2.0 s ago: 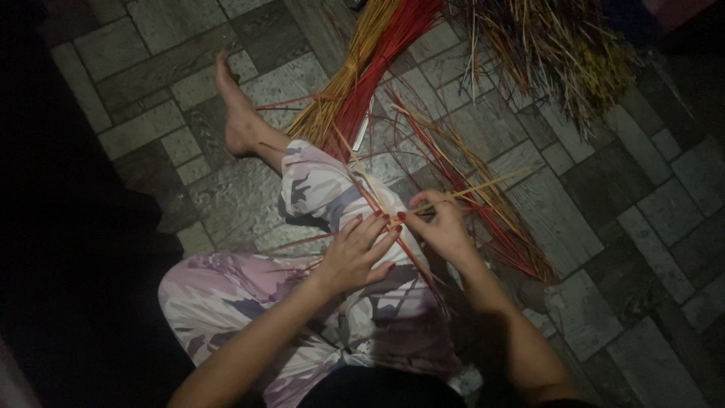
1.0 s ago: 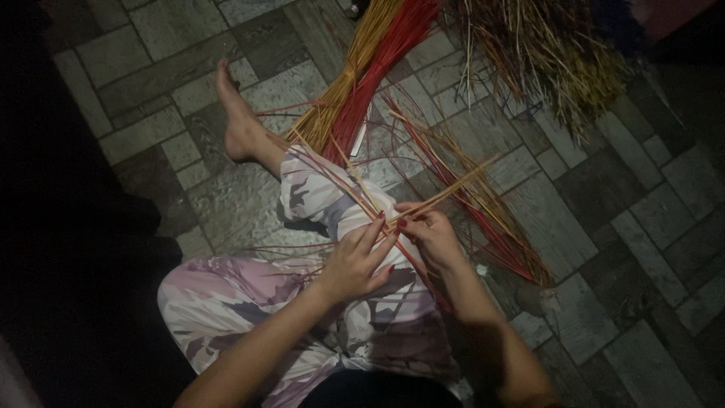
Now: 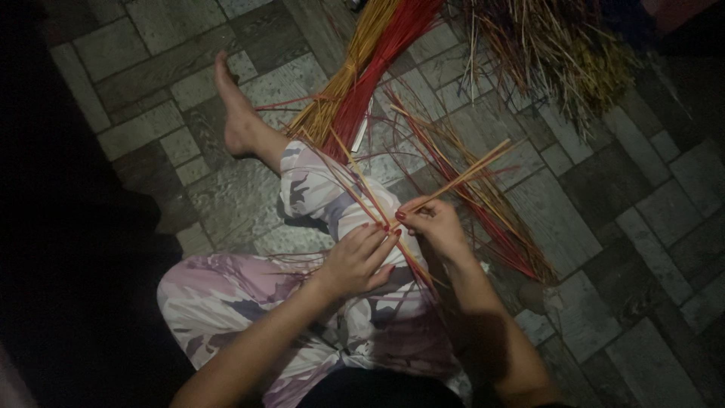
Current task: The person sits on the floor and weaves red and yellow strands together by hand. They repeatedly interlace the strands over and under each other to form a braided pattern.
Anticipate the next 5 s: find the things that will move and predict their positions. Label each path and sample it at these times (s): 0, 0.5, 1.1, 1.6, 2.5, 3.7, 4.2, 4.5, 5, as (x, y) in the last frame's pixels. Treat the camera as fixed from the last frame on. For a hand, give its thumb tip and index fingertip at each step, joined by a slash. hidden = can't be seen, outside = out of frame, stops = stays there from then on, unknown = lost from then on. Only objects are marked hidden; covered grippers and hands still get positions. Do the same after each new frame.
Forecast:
right hand: (404, 216)/(403, 209) (406, 217)/(412, 200) (412, 217)/(418, 213) (387, 258)/(385, 247) (404, 227)/(402, 218) (411, 234)/(413, 222) (416, 226)/(415, 215) (447, 186)/(446, 172) (403, 268)/(390, 229)

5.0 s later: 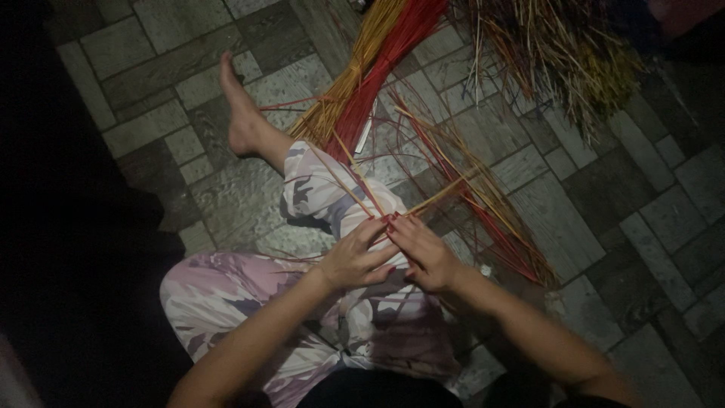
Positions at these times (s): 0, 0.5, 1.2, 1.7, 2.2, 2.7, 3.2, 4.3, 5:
left hand: (388, 269)/(396, 247) (372, 240)/(366, 231) (381, 213)/(362, 182) (365, 238)/(361, 240) (377, 239)/(399, 230) (371, 221)/(372, 220) (369, 246)/(370, 236) (256, 185)/(261, 174) (379, 241)/(373, 234)
right hand: (405, 270)/(393, 230) (398, 260)/(392, 233) stops

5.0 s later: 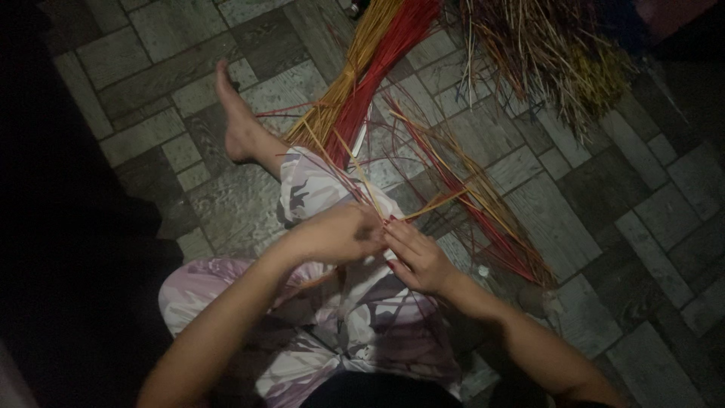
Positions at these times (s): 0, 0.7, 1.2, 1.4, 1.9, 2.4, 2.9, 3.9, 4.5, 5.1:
left hand: (377, 243)/(371, 236) (377, 239)/(382, 233) (374, 215)/(369, 221) (372, 219)/(368, 222) (383, 260)/(388, 241) (373, 217)/(367, 212) (381, 216)/(366, 204) (376, 262)/(390, 232) (374, 262)/(395, 240) (378, 273)/(392, 231)
right hand: (392, 262)/(386, 237) (392, 262)/(385, 236) (391, 262)/(385, 234) (392, 261)/(387, 233) (397, 259)/(391, 229) (392, 262)/(392, 233) (393, 261)/(392, 237) (408, 254)/(408, 233) (409, 240)/(410, 210) (399, 253)/(396, 231)

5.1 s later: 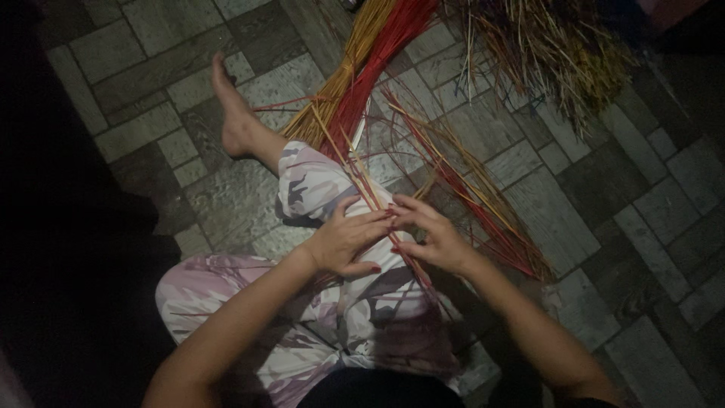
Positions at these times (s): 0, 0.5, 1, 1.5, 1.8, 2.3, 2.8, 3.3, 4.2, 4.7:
left hand: (377, 269)/(390, 228) (368, 259)/(393, 227) (358, 246)/(392, 223) (362, 244)/(390, 220) (363, 244)/(390, 220) (367, 246)/(395, 223) (365, 256)/(396, 234) stops
right hand: (398, 249)/(394, 227) (388, 248)/(392, 235) (392, 250)/(397, 239) (376, 256)/(370, 241) (380, 249)/(380, 239) (411, 219)/(409, 215) (403, 233)/(402, 225) (403, 241)/(401, 232) (398, 231)/(395, 222) (398, 239)/(392, 217)

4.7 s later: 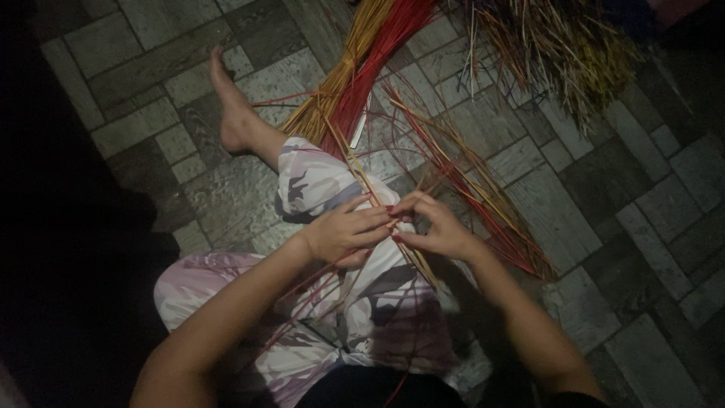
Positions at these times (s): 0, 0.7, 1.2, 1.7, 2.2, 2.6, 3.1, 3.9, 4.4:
left hand: (363, 252)/(388, 230) (366, 252)/(386, 235) (365, 252)/(382, 234) (364, 254)/(389, 234) (381, 240)/(391, 223) stops
right hand: (398, 236)/(393, 214) (396, 222)/(395, 216) (405, 237)/(404, 229) (404, 236)/(401, 225) (407, 236)/(408, 226) (396, 244)/(396, 233) (417, 224)/(414, 217) (417, 214)/(414, 208) (400, 224)/(401, 221)

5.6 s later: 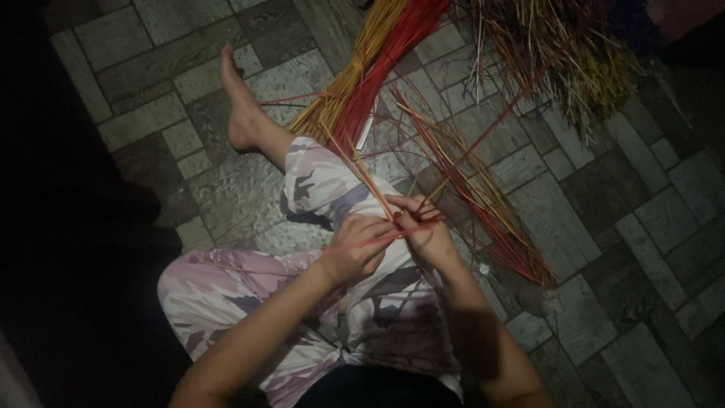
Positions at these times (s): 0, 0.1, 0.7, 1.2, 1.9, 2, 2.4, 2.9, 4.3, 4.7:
left hand: (383, 247)/(397, 232) (382, 248)/(397, 231) (383, 248)/(397, 232) (383, 249)/(396, 231) (384, 249)/(397, 234) (384, 248)/(398, 231) (383, 248)/(398, 230) (382, 245)/(395, 230) (372, 238)/(364, 230) (359, 243)/(352, 237)
right hand: (398, 213)/(389, 199) (394, 215)/(389, 198) (404, 215)/(403, 214) (399, 212)/(393, 206) (387, 213)/(389, 208) (391, 213)/(394, 210) (406, 213)/(406, 211) (402, 227)/(402, 224) (391, 233)/(388, 225) (395, 232)/(389, 222)

